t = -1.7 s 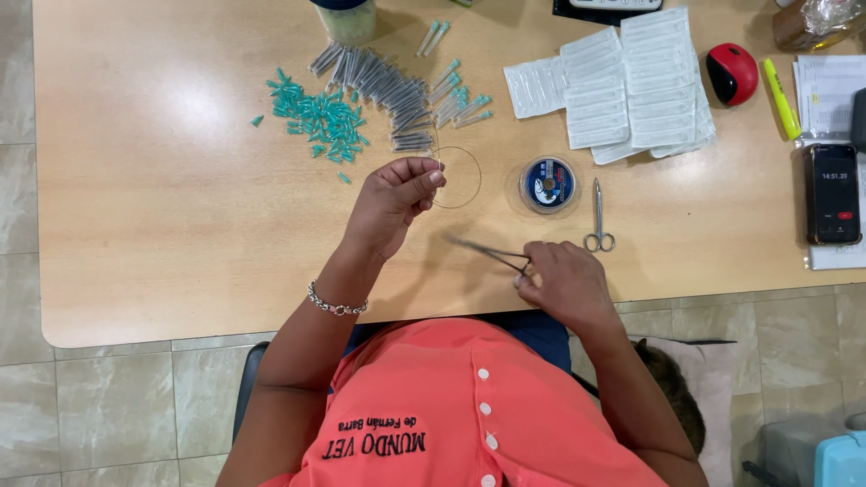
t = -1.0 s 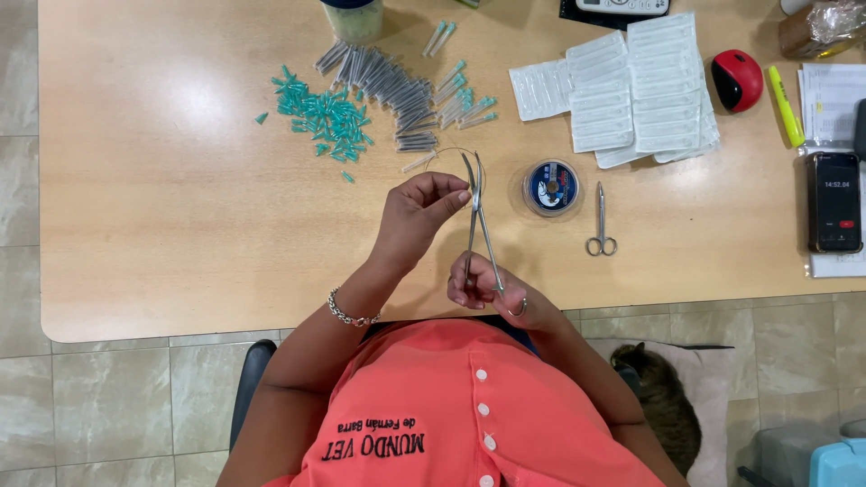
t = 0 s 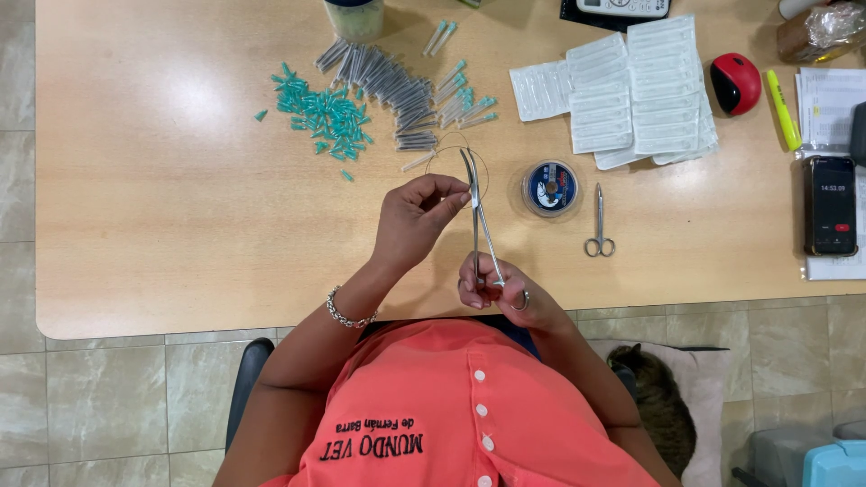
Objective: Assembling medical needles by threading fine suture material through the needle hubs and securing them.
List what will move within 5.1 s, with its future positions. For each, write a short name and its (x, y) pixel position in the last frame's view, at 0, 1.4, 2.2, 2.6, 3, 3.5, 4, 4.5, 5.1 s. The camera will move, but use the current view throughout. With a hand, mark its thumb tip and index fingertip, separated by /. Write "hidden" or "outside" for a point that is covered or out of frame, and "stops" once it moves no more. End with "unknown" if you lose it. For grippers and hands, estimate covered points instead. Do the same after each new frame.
curved steel forceps: (480, 226) (483, 235) (513, 243) (484, 230) stops
thin suture thread with needle: (459, 160) (462, 173) (462, 181) (484, 181) (484, 182) (485, 185) stops
left hand: (466, 197)/(465, 190) (459, 193)/(462, 188) (444, 172)/(443, 169) (472, 199)/(470, 192) (467, 203)/(468, 195) (464, 202)/(467, 191) stops
right hand: (529, 290)/(466, 287) (526, 296)/(463, 299) (552, 302)/(486, 295) (549, 288)/(465, 292) (541, 285)/(473, 295) (533, 283)/(478, 297) (508, 286)/(483, 299) (519, 283)/(480, 299) (516, 281)/(487, 298)

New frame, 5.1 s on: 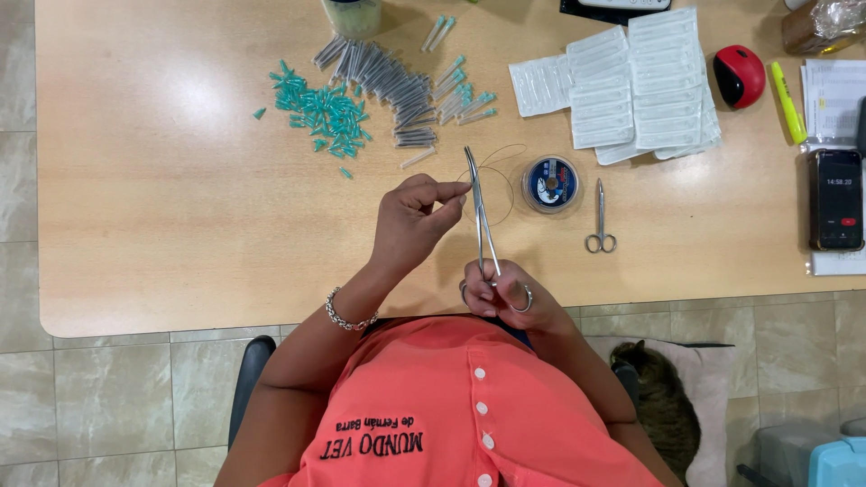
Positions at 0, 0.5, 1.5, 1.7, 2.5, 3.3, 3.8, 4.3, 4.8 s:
curved steel forceps: (483, 226) (484, 226) (485, 228) (485, 228) (483, 229) (485, 229) (483, 227) (493, 233) (484, 246)
right hand: (515, 277)/(486, 295) (518, 279)/(488, 298) (525, 285)/(485, 301) (525, 286)/(485, 301) (512, 285)/(487, 300) (516, 284)/(484, 298) (503, 287)/(487, 298) (490, 296)/(484, 293) (512, 285)/(519, 243)

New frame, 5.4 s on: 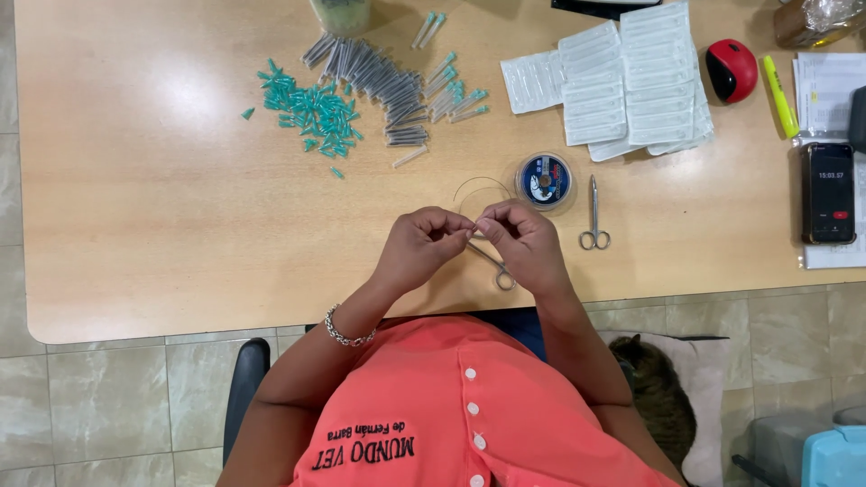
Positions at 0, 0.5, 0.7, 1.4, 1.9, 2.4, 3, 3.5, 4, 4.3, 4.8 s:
thin suture thread with needle: (479, 203) (479, 204) (479, 203) (481, 204) (476, 210) (462, 254) (466, 241) (472, 217) (474, 217) (450, 213) (458, 210)
left hand: (469, 238)/(472, 228) (464, 240)/(469, 229) (468, 241)/(476, 229) (466, 233)/(474, 228) (468, 239)/(477, 237) (450, 201)/(452, 180) (455, 210)/(464, 191) (459, 233)/(470, 215) (461, 236)/(471, 219) (446, 211)/(451, 191) (453, 219)/(457, 198)
right hand: (480, 222)/(483, 226) (493, 214)/(490, 221) (487, 219)/(488, 224) (491, 225)/(496, 214) (479, 215)/(483, 219) (457, 228)/(463, 226) (466, 205)/(465, 203) (473, 195)/(470, 195) (475, 202)/(474, 204) (458, 225)/(462, 228) (465, 212)/(463, 218)

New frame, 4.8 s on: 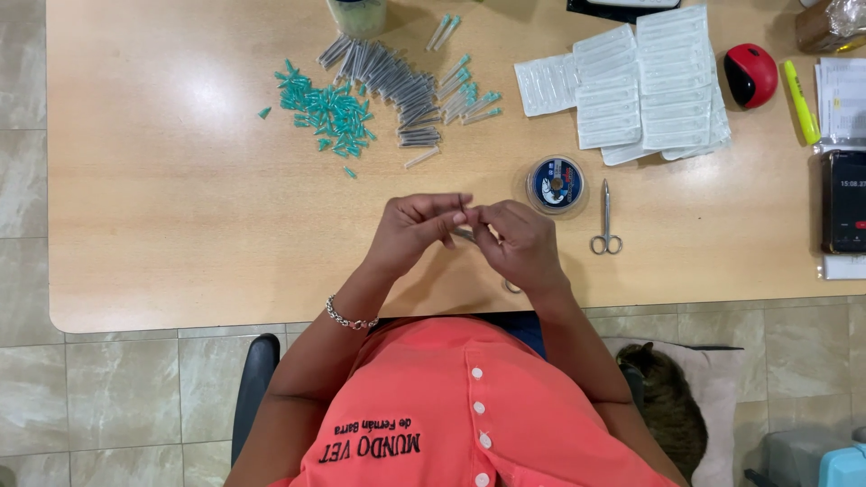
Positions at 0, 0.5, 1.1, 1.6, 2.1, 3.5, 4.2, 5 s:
thin suture thread with needle: (468, 211) (475, 207) (467, 223) (469, 220) (480, 214) (470, 208) (484, 209) (494, 208)
clear plastic needle cap: (422, 157) (422, 157) (422, 157) (422, 157) (422, 157) (422, 157) (427, 150) (473, 207)
left hand: (463, 220)/(468, 200) (464, 217)/(478, 207) (469, 240)/(462, 213) (469, 232)/(469, 201) (469, 213)/(472, 205) (467, 210)/(467, 208) (417, 162)/(416, 151) (463, 210)/(464, 207)
right hand: (475, 213)/(473, 219) (483, 212)/(480, 217) (481, 234)/(476, 184) (475, 216)/(474, 215) (489, 202)/(491, 205) (475, 203)/(476, 205) (493, 205)/(493, 208) (504, 202)/(507, 205)

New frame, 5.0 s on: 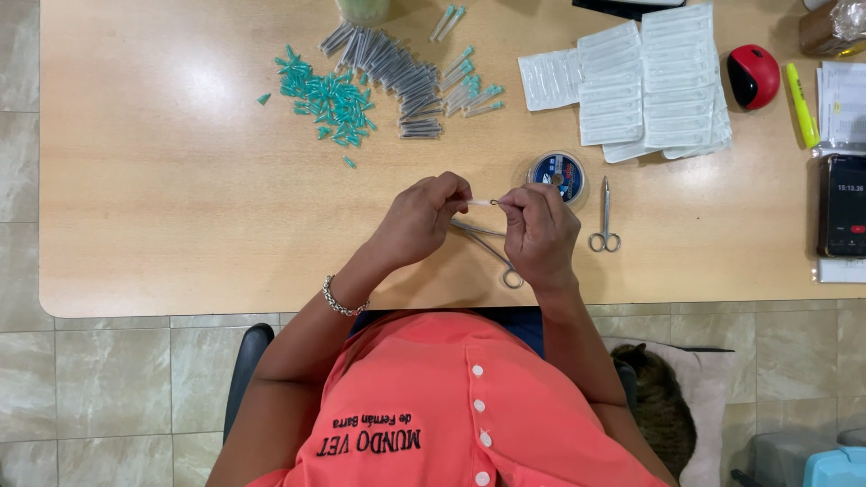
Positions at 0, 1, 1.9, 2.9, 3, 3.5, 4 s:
thin suture thread with needle: (495, 203) (490, 202) hidden (480, 211) stops
left hand: (463, 205)/(464, 202) (467, 204)/(473, 200) (473, 214)/(477, 209) (471, 215)/(474, 214) stops
right hand: (505, 198)/(508, 201) (497, 198)/(501, 201) (480, 214)/(483, 196) (476, 220)/(480, 199) stops

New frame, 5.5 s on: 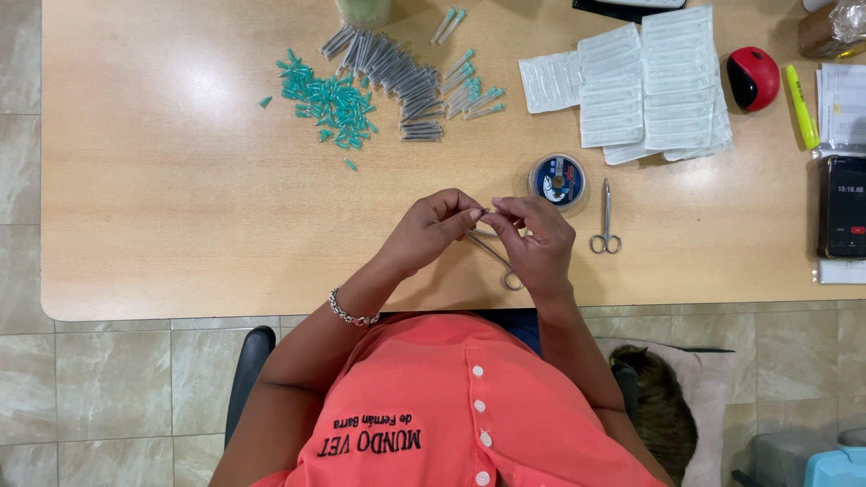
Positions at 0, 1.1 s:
clear plastic needle cap: (483, 211) (489, 183)
left hand: (476, 213)/(480, 214) (484, 187)/(489, 187)
right hand: (486, 213)/(494, 202) (491, 185)/(496, 180)

